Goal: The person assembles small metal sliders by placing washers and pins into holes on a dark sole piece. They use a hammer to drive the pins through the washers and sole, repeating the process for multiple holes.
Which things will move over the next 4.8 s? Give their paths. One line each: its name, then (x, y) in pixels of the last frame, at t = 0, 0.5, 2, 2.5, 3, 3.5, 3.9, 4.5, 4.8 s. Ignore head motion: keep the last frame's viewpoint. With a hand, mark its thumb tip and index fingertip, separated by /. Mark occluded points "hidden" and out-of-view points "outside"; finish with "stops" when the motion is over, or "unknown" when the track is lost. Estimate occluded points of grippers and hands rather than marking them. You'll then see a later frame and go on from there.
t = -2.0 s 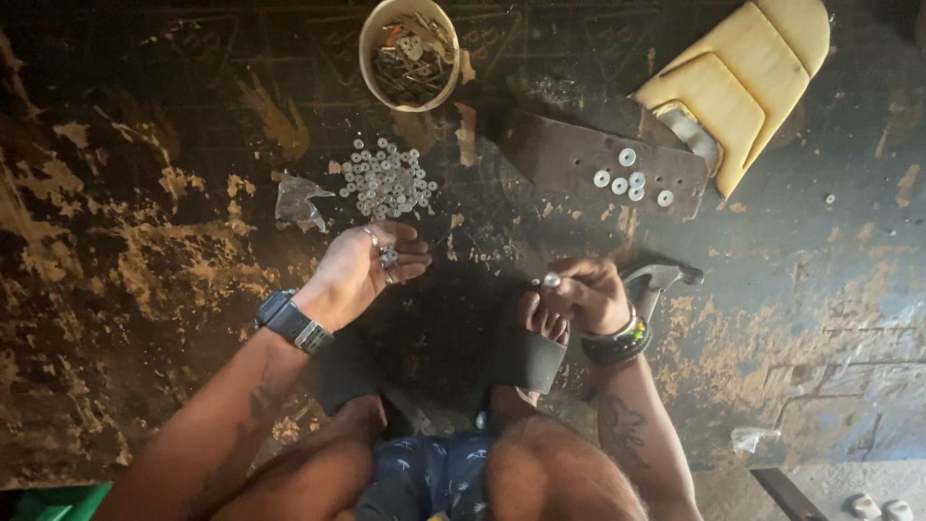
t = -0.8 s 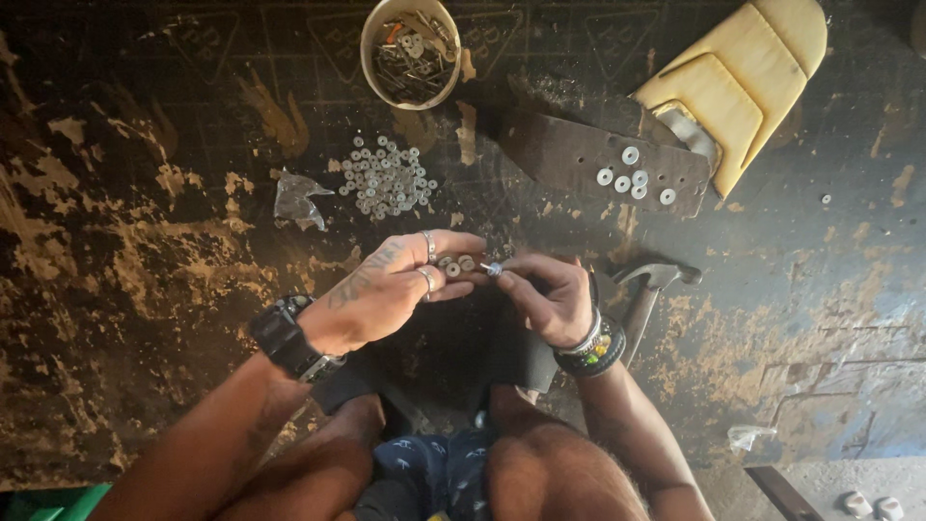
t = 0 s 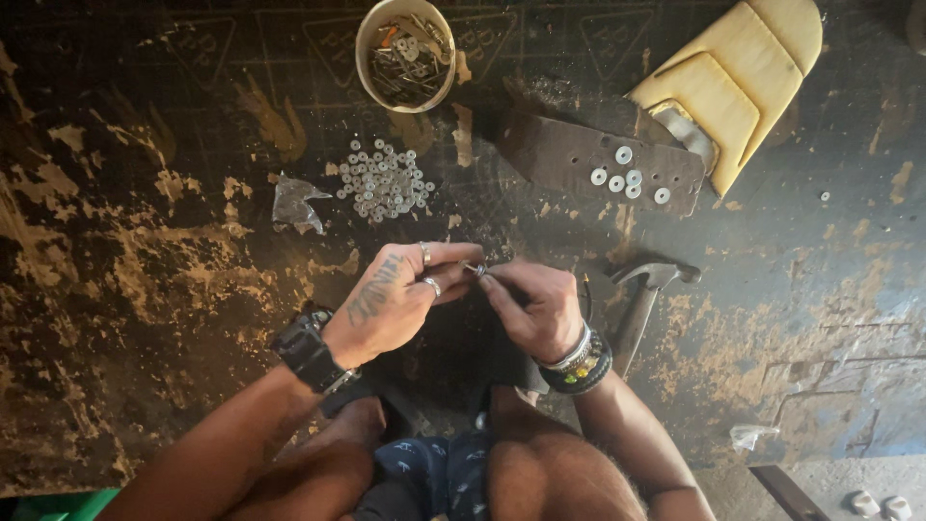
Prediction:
metal nail with washer stack: (477, 271) (480, 293) (490, 291) (493, 291) (492, 294) (496, 294) (507, 241) (504, 247) (510, 252)
handful of small washers: hidden hidden hidden hidden (475, 286) (426, 247) (478, 296) hidden hidden
left hand: (458, 273)/(481, 254) (464, 296)/(482, 281) (485, 301)/(490, 272) (474, 299)/(480, 269) (476, 301)/(482, 274) (405, 250)/(445, 249) (474, 305)/(480, 290) (443, 262)/(425, 299) (525, 237)/(512, 223)
right hand: (488, 282)/(489, 274) (492, 302)/(496, 297) (502, 296)/(491, 299) (507, 297)/(496, 298) (506, 300)/(495, 304) (510, 300)/(499, 302) (519, 254)/(515, 259) (518, 253)/(513, 265) (518, 257)/(513, 268)

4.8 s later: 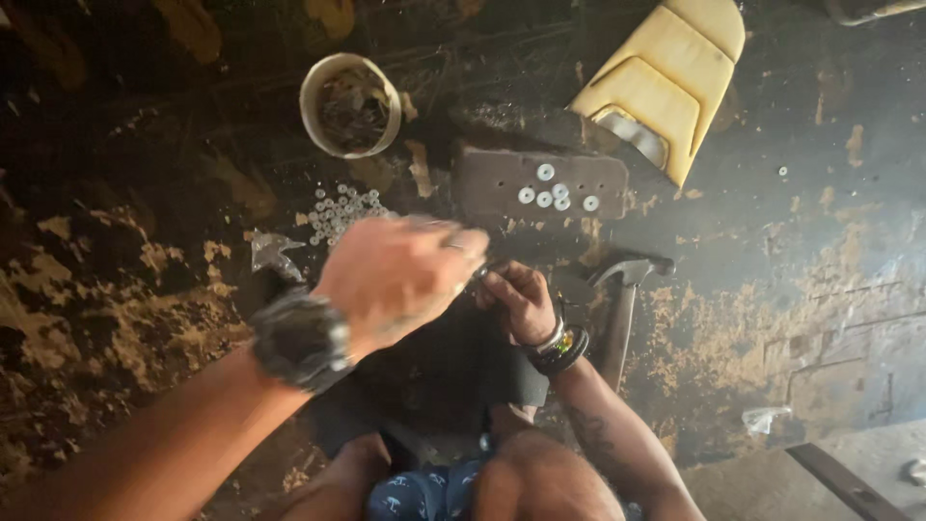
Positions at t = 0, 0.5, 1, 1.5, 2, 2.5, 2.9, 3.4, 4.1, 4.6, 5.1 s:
metal nail with washer stack: (483, 272) (501, 283) (524, 299) (538, 280) (531, 268) (530, 273) (527, 279) (534, 271) (535, 286) (536, 282) (549, 259)
flat silver washer: (527, 195) (532, 244) (536, 292) hidden hidden hidden hidden hidden hidden hidden hidden
flat silver washer: (544, 200) (544, 200) (544, 200) (545, 231) (546, 261) hidden hidden hidden hidden hidden hidden
flat silver washer: (546, 172) (546, 172) (546, 172) (546, 172) (546, 172) (546, 172) (546, 172) (547, 220) (550, 282) hidden hidden
left hand: (474, 261)/(461, 249) (521, 234)/(520, 214) (524, 280)/(527, 282) (523, 236)/(536, 200) (532, 258)/(537, 248) (535, 275)/(531, 261) (534, 199)/(535, 179) (528, 248)/(540, 240) (541, 284)/(542, 272) (530, 228)/(547, 188) (526, 241)/(539, 229)
right hand: (491, 276)/(488, 287) (501, 275)/(494, 289) (531, 303)/(514, 303) (551, 285)/(537, 294) (545, 275)/(527, 278) (541, 278)/(524, 283) (545, 285)/(527, 286) (553, 282)/(532, 281) (549, 294)/(527, 292) (548, 283)/(533, 293) (559, 269)/(546, 268)

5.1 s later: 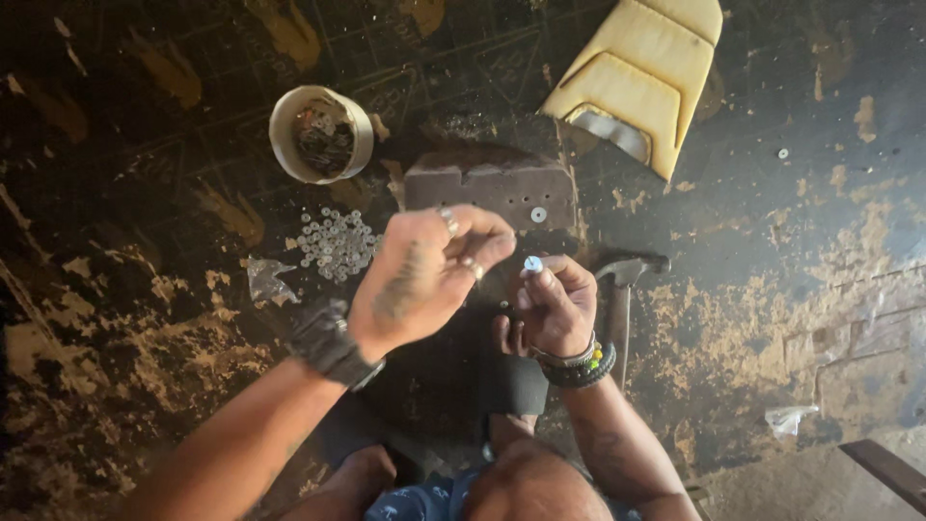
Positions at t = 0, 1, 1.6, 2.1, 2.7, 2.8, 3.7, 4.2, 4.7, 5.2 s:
metal nail with washer stack: (532, 266) (527, 294) (516, 308) (517, 312) (525, 301) (526, 304) (515, 299) (556, 308) (558, 289) (544, 291)
flat silver washer: (538, 214) (538, 214) (538, 214) (538, 214) (538, 214) (538, 214) (538, 214) (537, 215) (535, 243) (533, 272)
left hand: (490, 253)/(503, 240) (515, 283)/(516, 273) (509, 298)/(514, 295) (503, 310)/(512, 310) (511, 304)/(517, 290) (516, 303)/(520, 289) (505, 283)/(509, 287) (523, 248)/(533, 220) (527, 260)/(528, 253) (523, 297)/(520, 288)
right hand: (543, 275)/(531, 275) (539, 301)/(516, 294) (520, 309)/(507, 317) (528, 313)/(505, 305) (537, 305)/(522, 314) (538, 304)/(523, 318) (531, 304)/(515, 311) (567, 308)/(555, 320) (576, 295)/(560, 302) (545, 299)/(527, 304)

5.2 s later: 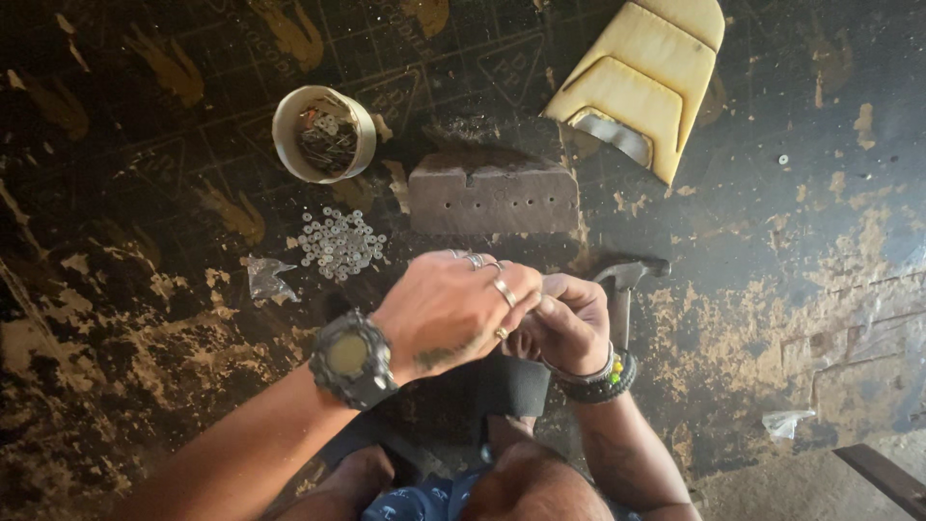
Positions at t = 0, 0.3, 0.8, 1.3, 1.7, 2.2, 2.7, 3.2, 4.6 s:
metal nail with washer stack: (547, 293) (539, 295) (512, 332) (437, 311) (486, 310) (533, 309) (533, 309) (533, 309) hidden
left hand: (526, 299)/(523, 290) (527, 288)/(532, 286) (497, 330)/(497, 320) (414, 315)/(409, 310) (314, 162)/(306, 158) (366, 120)/(364, 129) (351, 130)/(347, 120) (406, 346)/(400, 344) (403, 292)/(429, 284)
right hand: (547, 301)/(529, 305) (550, 297)/(529, 301) (525, 333)/(513, 338) (461, 310)/(451, 324) (460, 306)/(470, 322) (490, 332)/(491, 329) (484, 328)/(486, 322) (417, 340)/(421, 345) (440, 299)/(440, 296)

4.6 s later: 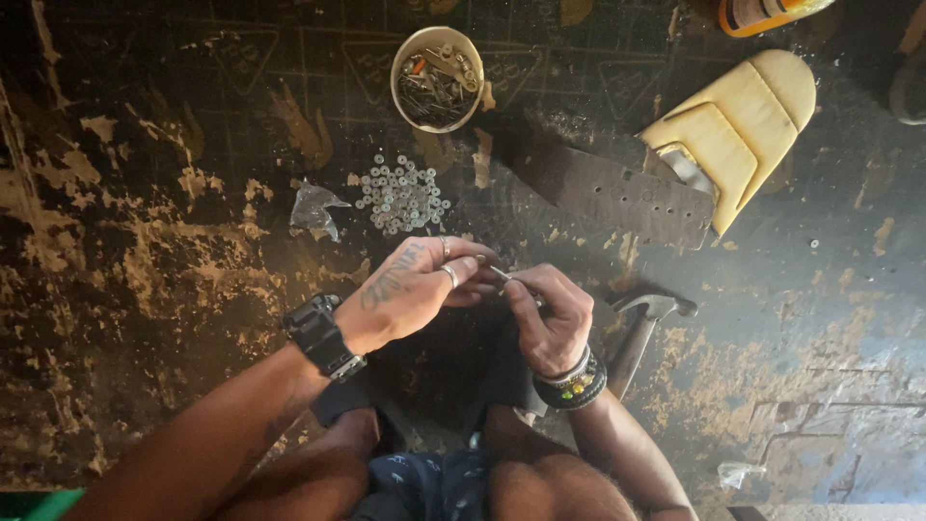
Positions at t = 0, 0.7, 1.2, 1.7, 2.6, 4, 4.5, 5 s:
thin metal nail: (501, 274) (495, 278) (501, 284) (534, 281) (507, 297) (509, 288) (509, 297) (526, 321)
left hand: (473, 263)/(496, 264) (483, 273)/(492, 264) (487, 272)/(498, 270) (464, 253)/(476, 248) (491, 296)/(501, 294) (503, 278)/(498, 276) (498, 306)/(508, 280) (518, 337)/(529, 310)
right hand: (514, 281)/(513, 278) (495, 286)/(500, 284) (508, 285)/(501, 298) (557, 286)/(535, 288) (524, 298)/(502, 307) (522, 292)/(505, 295) (522, 305)/(506, 309) (536, 327)/(521, 326)

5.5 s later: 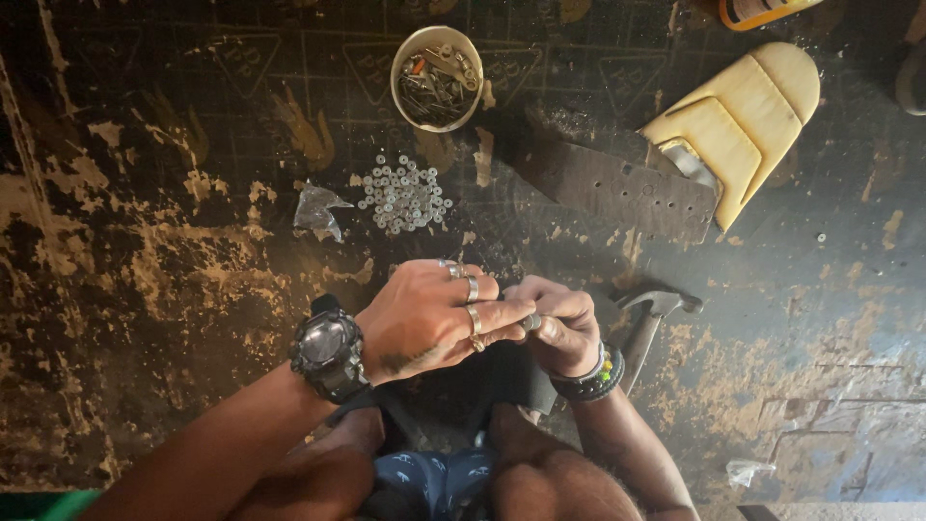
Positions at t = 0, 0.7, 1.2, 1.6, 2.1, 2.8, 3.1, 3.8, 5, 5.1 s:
thin metal nail: (531, 323) (513, 339) (486, 376) (489, 361) hidden hidden hidden (527, 309) (507, 310) (503, 312)
handful of small washers: hidden hidden hidden hidden hidden (432, 312) (449, 301) (465, 305) hidden hidden
left hand: (519, 337)/(531, 307) (501, 337)/(489, 322) (476, 381)/(478, 376) (491, 365)/(478, 359) (481, 410)/(481, 401) (443, 289)/(468, 298) (452, 314)/(484, 288) (448, 321)/(503, 286) (486, 315)/(496, 321) (488, 317)/(497, 321)
right hand: (545, 328)/(529, 331) (521, 342)/(511, 335) (495, 375)/(489, 367) (500, 356)/(500, 354) (488, 404)/(480, 392) (591, 296)/(591, 293) (579, 303)/(579, 288) (539, 316)/(540, 307) (520, 319)/(521, 307) (518, 321)/(516, 310)

